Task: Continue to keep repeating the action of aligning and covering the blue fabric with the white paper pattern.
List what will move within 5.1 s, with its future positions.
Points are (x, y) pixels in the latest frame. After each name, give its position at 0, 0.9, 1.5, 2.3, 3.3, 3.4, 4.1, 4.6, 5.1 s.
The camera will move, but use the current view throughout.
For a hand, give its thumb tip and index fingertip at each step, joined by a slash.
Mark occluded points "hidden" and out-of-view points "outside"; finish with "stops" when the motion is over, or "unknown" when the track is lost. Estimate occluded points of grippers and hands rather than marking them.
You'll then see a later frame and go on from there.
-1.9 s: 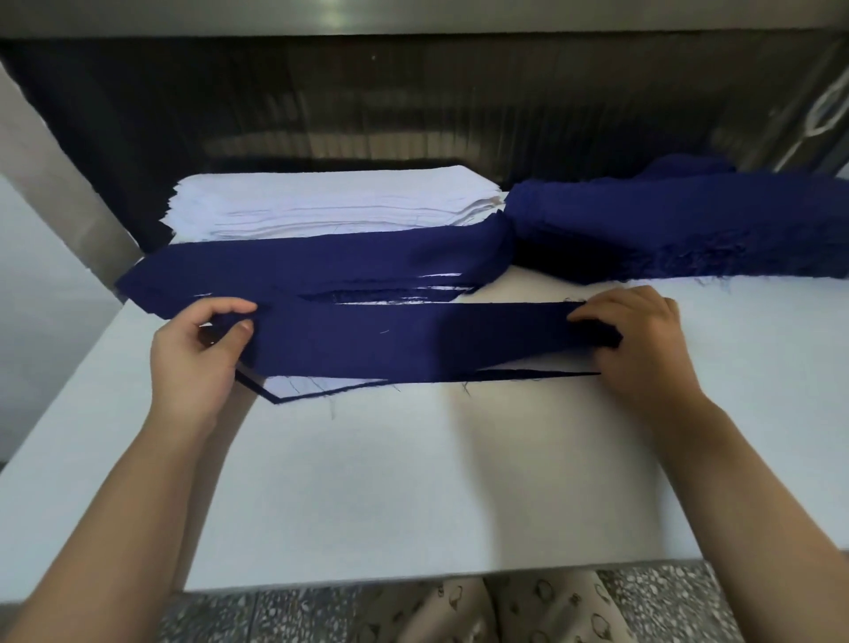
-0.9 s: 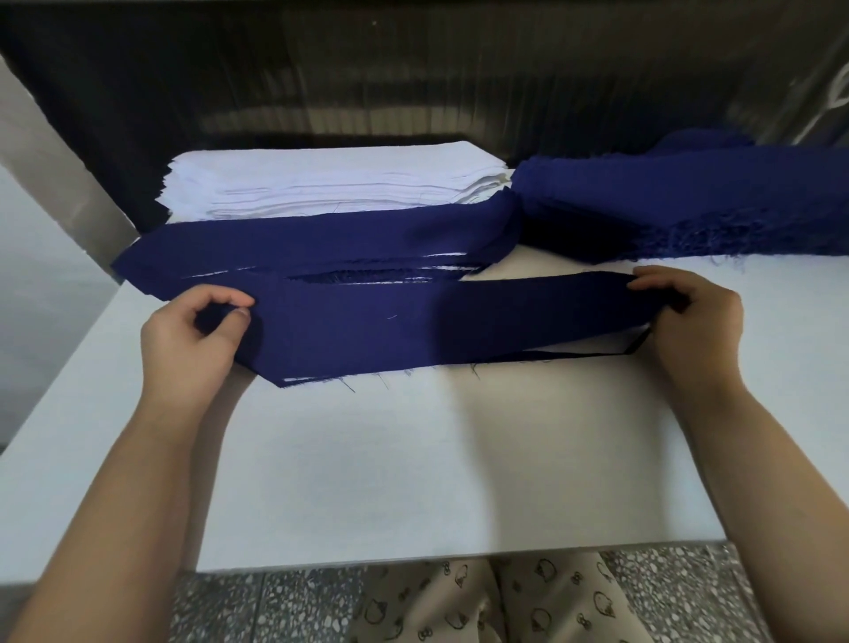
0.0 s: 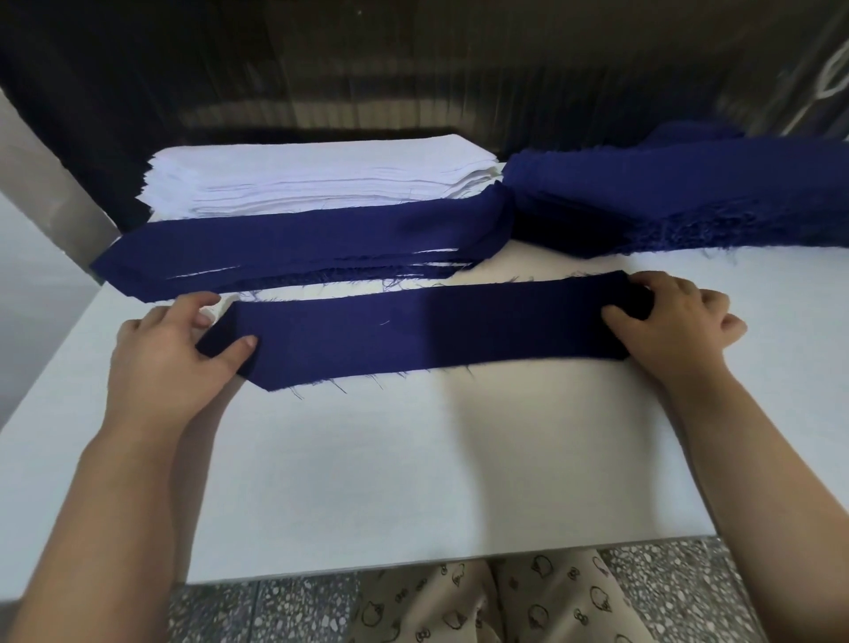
blue fabric strip: (431, 327) (433, 328) (404, 292) (313, 240) stops
blue fabric strip: (683, 179) (683, 179) (683, 179) (683, 179) (683, 179) (683, 179) (723, 167) (736, 158) (739, 160)
left hand: (249, 338)/(216, 304) (238, 338)/(255, 323) (212, 291)/(191, 260) (160, 225)/(149, 223) (365, 224)/(312, 173) (415, 213)/(373, 161) (549, 216)/(541, 169) (580, 181)/(597, 141) (536, 165)/(553, 163)
right hand: (612, 307)/(631, 277) (624, 292)/(601, 280) (619, 259)/(603, 244) (463, 242)/(460, 228) (528, 200)/(525, 175) (550, 194)/(556, 167) (584, 165)/(587, 162) (584, 160)/(574, 163) (575, 192)/(559, 171)

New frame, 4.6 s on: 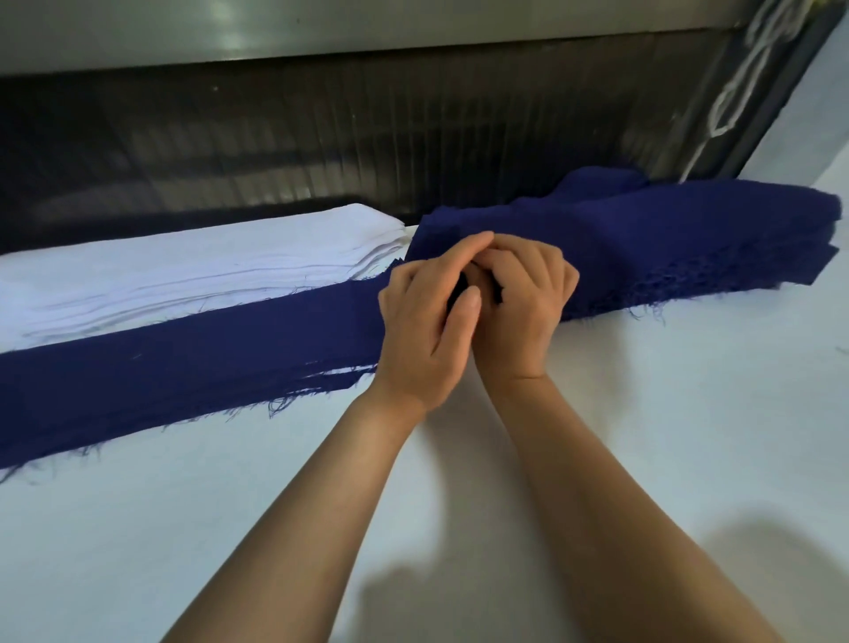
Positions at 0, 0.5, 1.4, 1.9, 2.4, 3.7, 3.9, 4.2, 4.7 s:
blue fabric strip: (643, 229) (646, 230) (573, 264) (483, 354) (396, 453) (327, 489) stops
left hand: (475, 279)/(488, 228) (426, 258)/(447, 250) (324, 344)/(323, 332) (204, 500)/(211, 473) outside/(214, 542) (121, 317)/(105, 304) (124, 284)/(116, 270) (146, 271)/(135, 254) (156, 275)/(136, 266)
right hand: (480, 247)/(471, 249) (478, 279)/(455, 259) (496, 345)/(476, 301) (388, 464)/(369, 453) (292, 577)/(308, 535) (339, 289)/(348, 238) (323, 258)/(336, 212) (322, 257)/(338, 224) (323, 255)/(334, 220)

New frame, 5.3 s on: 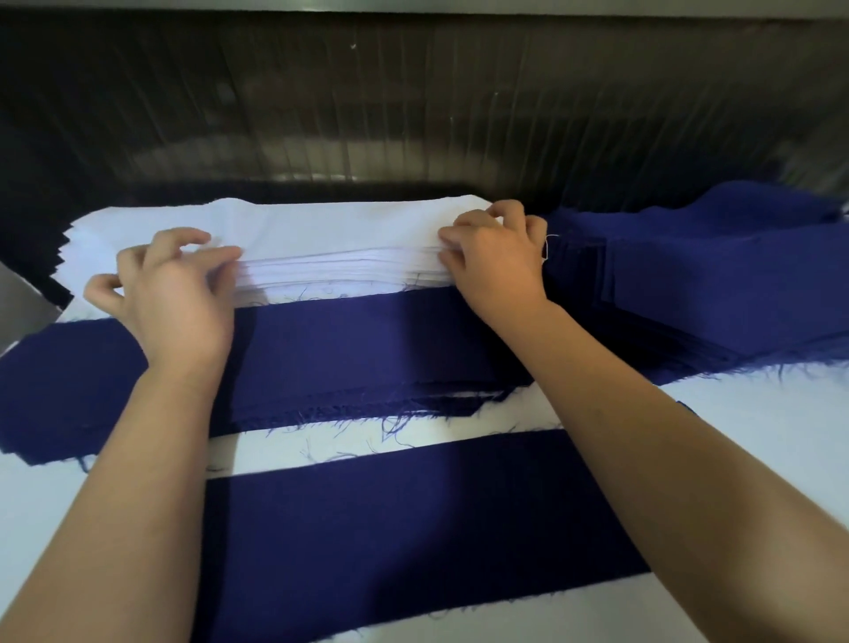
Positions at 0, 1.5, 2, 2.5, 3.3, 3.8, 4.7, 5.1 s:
white paper pattern: (318, 229) (364, 309) (442, 467) (458, 491) (444, 522) (440, 513) stops
left hand: (220, 253)/(225, 244) (172, 319)/(177, 314) (219, 531)/(215, 538) (239, 568)/(272, 510) (161, 548)/(170, 521) (154, 563)/(176, 564) (164, 560)/(190, 547) (157, 555)/(182, 533)
right hand: (449, 242)/(445, 237) (540, 275)/(552, 279) (635, 460)/(637, 462) (665, 429)/(656, 419) (684, 462)/(655, 456) (675, 462)/(645, 449) (687, 464)/(653, 462) (683, 451)/(664, 436)

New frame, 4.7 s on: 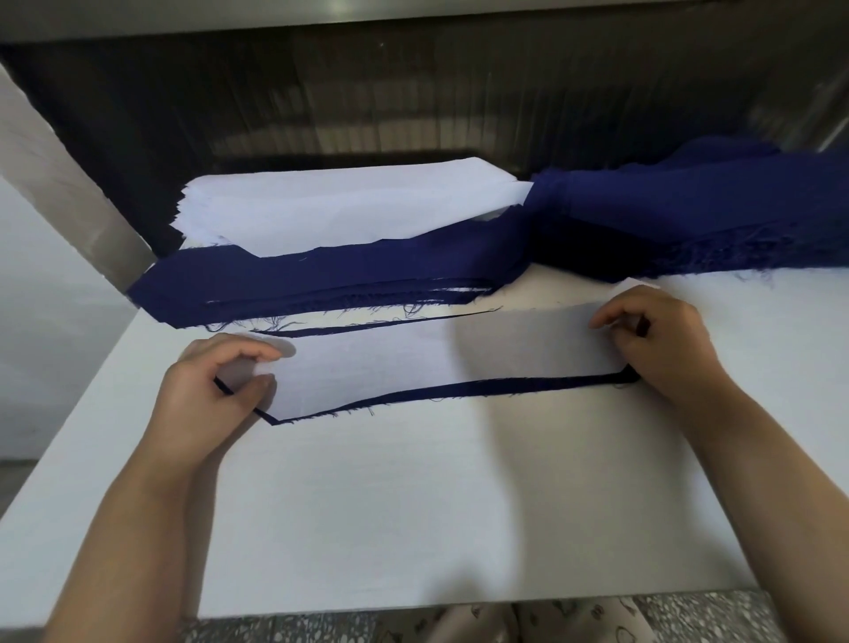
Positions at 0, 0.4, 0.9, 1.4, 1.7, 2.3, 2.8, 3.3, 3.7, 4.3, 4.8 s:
white paper pattern: (358, 215) (358, 215) (358, 215) (358, 215) (355, 216) (357, 223) (368, 240) (389, 250) (427, 283) (445, 355) (443, 358)
left hand: (264, 379)/(283, 359) (259, 377)/(281, 343) (252, 314)/(261, 300) (265, 252)/(267, 262) (283, 256)/(271, 254) (278, 266)/(281, 254) (312, 270)/(293, 245) (287, 267)/(289, 267) (284, 307)/(284, 315) (255, 335)/(270, 345) (254, 350)/(266, 335)
right hand: (626, 331)/(595, 324) (622, 321)/(609, 312) (547, 285)/(529, 272) (472, 248)/(451, 234) (476, 235)/(451, 210) (459, 204)/(450, 194) (431, 221)/(455, 191) (512, 228)/(501, 212) (584, 259)/(571, 242) (640, 318)/(592, 286) (616, 307)/(601, 287)

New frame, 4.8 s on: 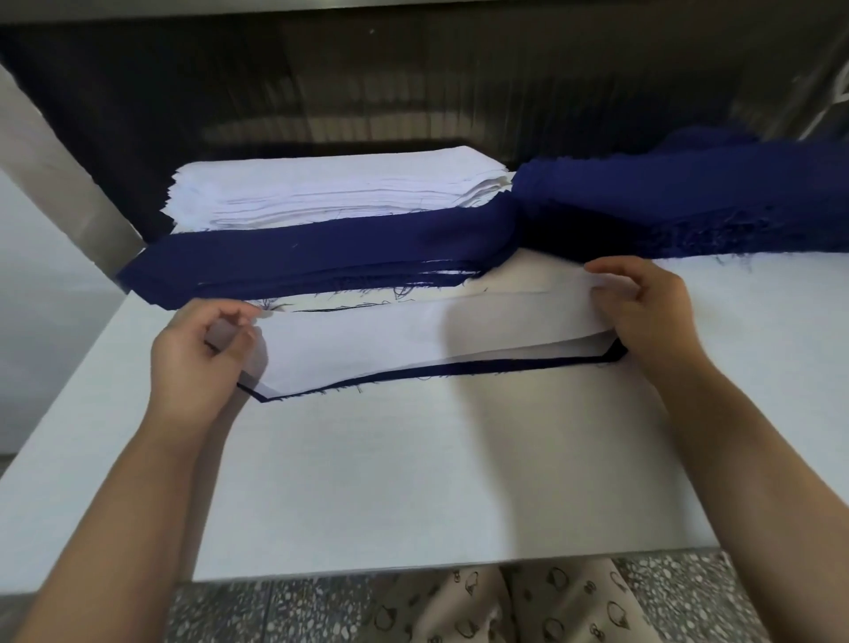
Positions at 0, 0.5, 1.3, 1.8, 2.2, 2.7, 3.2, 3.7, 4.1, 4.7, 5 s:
blue fabric strip: (696, 183) (696, 183) (696, 183) (696, 183) (696, 183) (696, 183) (696, 183) (716, 182) (698, 181) (676, 181) (670, 184)
left hand: (246, 329)/(257, 314) (239, 330)/(255, 322) (242, 333)/(259, 331) (241, 334)/(261, 330) (235, 334)/(259, 328) (230, 331)/(264, 325) (345, 245)/(364, 240) (464, 228)/(486, 220) (477, 237)/(502, 225) (496, 196)/(522, 184) (477, 203)/(486, 196)
right hand: (600, 287)/(586, 268) (599, 312)/(574, 293) (605, 312)/(574, 293) (603, 310)/(578, 295) (606, 309)/(582, 293) (600, 299)/(573, 299) (564, 200)/(574, 167) (588, 182)/(584, 189) (590, 169)/(585, 179) (496, 210)/(497, 212) (524, 251)/(510, 200)

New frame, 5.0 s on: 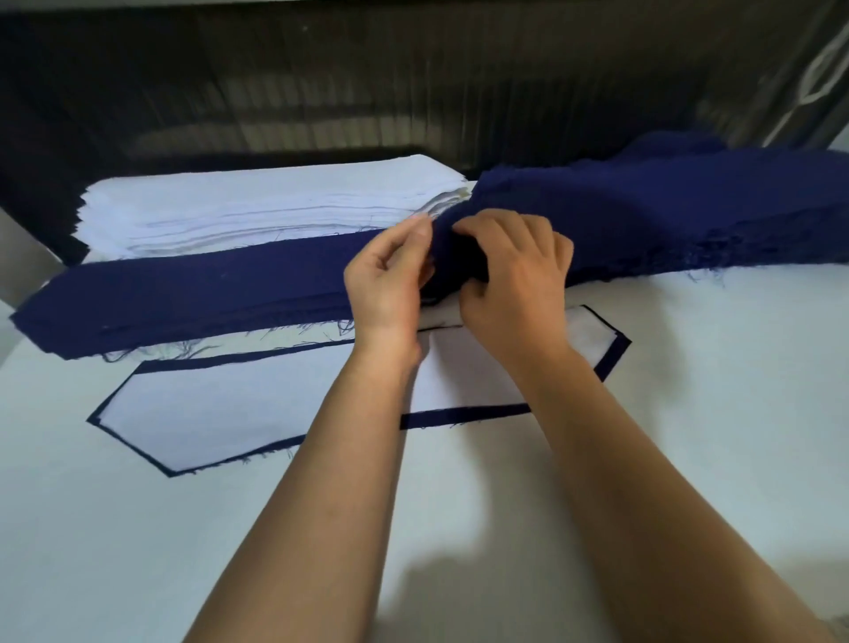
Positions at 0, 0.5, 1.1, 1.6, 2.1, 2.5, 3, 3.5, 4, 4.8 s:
blue fabric strip: (637, 203) (465, 253) (355, 340) (336, 376) (345, 390) (351, 393) (357, 396) (360, 397) (359, 405) (357, 410)
left hand: (423, 227)/(433, 220) (264, 279)/(251, 249) (132, 349)/(138, 332) (123, 373)/(122, 348) (125, 391)/(140, 375) (144, 404)/(152, 390) (143, 406)/(160, 385) (153, 403)/(156, 392) (155, 410)/(156, 392) (123, 417)/(153, 392)
right hand: (480, 279)/(462, 222) (559, 262)/(543, 216) (560, 303)/(530, 283) (568, 340)/(513, 320) (554, 334)/(525, 319) (574, 346)/(533, 327) (589, 345)/(545, 323) (590, 347)/(549, 330) (583, 344)/(547, 344) (598, 351)/(557, 351)

